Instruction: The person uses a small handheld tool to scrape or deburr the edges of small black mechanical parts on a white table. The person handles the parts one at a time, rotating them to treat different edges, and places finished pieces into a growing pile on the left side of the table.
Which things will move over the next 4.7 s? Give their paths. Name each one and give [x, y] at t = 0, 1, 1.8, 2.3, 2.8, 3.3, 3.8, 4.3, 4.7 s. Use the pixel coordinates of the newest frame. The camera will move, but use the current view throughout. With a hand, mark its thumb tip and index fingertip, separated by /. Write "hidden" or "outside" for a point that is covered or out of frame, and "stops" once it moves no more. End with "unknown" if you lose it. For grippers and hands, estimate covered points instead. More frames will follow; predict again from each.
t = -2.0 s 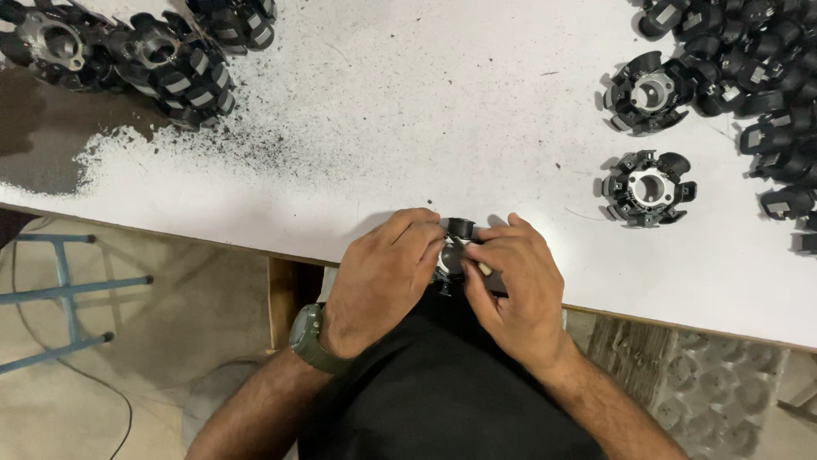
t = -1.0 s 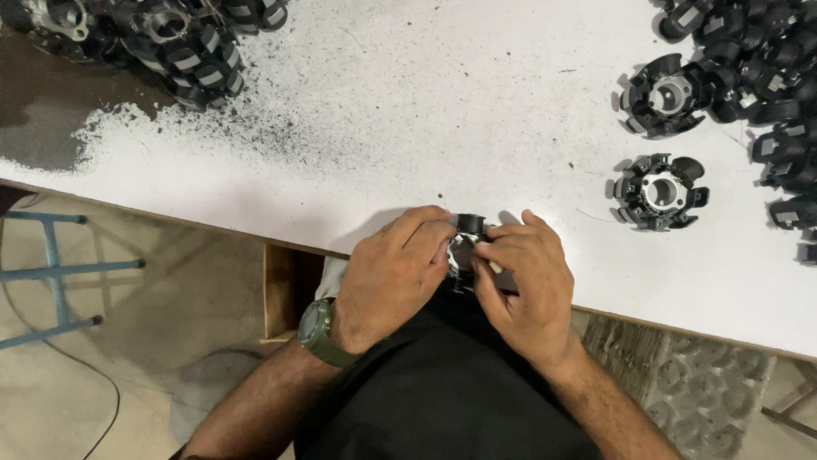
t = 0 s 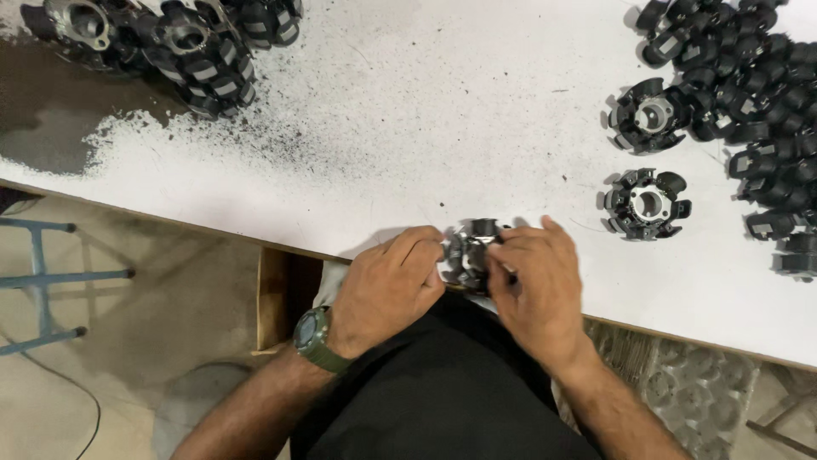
small handheld scraping tool: [506, 272] [560, 277] [552, 267] [554, 255] [551, 269] [522, 252] [518, 272] stops
black stator with metal hub: [479, 257] [709, 174] stops
black stator with metal hub: hidden [403, 139] [394, 188] [368, 172] [488, 259] [476, 256] stops
left hand: [433, 266]/[433, 253] [405, 180]/[422, 96] [418, 228]/[395, 135] [402, 206]/[347, 89] [510, 302]/[501, 207] [439, 269]/[426, 266] [485, 260]/[483, 238] [478, 257]/[477, 242] [486, 267]/[485, 252]
right hand: [495, 263]/[498, 252] [554, 280]/[564, 271] [542, 270]/[553, 258] [548, 260]/[559, 245] [546, 278]/[560, 264] [510, 253]/[520, 237] [507, 272]/[522, 256] [501, 274]/[512, 259] [500, 271]/[506, 255]

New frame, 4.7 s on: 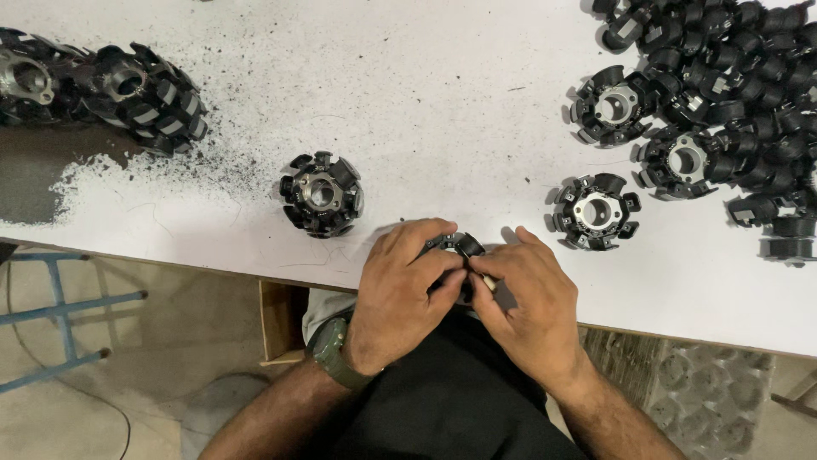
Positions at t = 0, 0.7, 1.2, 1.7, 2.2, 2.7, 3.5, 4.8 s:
small handheld scraping tool: [485, 279] [486, 282] [491, 280] [492, 263] [482, 278] [483, 282] [472, 262] [504, 273]
black stator with metal hub: [451, 267] [451, 266] [451, 265] [450, 266] [455, 271] [456, 272] [461, 269] [531, 109]
black stator with metal hub: [320, 193] [320, 193] [320, 193] [320, 193] [320, 193] [320, 193] [320, 193] [445, 260]
left hand: [458, 275]/[455, 261] [451, 266]/[445, 260] [446, 259]/[435, 247] [439, 258]/[435, 247] [441, 253]/[438, 244] [433, 265]/[428, 259] [436, 271]/[430, 264] [455, 277]/[448, 246]
right hand: [472, 278]/[475, 262] [471, 283]/[478, 268] [477, 278]/[483, 265] [481, 263]/[489, 249] [468, 281]/[473, 264] [471, 281]/[474, 266] [473, 275]/[475, 269] [496, 280]/[510, 266]

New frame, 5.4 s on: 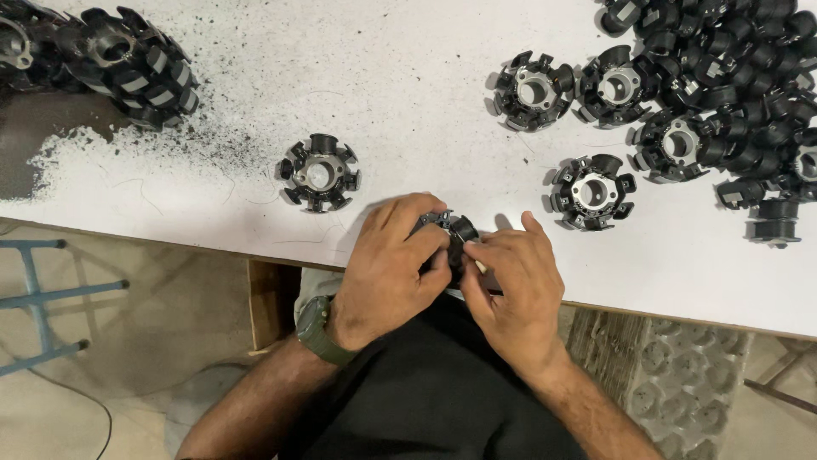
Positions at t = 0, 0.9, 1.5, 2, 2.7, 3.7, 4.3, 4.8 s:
small handheld scraping tool: [476, 261] [476, 259] [489, 251] [479, 264] [476, 264] [472, 264] [516, 187] [490, 247]
black stator with metal hub: [446, 247] [450, 244] [444, 247] [449, 252] [455, 253] [454, 250] [493, 149] [493, 149]
black stator with metal hub: [318, 174] [318, 174] [318, 174] [318, 174] [318, 174] [318, 174] [318, 174] [423, 247]
left hand: [443, 254]/[442, 242] [444, 244]/[439, 238] [431, 230]/[428, 221] [435, 230]/[435, 221] [435, 237]/[432, 230] [428, 246]/[424, 238] [344, 194]/[272, 142] [436, 273]/[438, 220]
right hand: [468, 259]/[473, 248] [468, 258]/[473, 249] [478, 244]/[486, 236] [467, 262]/[474, 251] [464, 261]/[473, 253] [460, 257]/[467, 248] [514, 192]/[524, 185] [488, 254]/[497, 244]

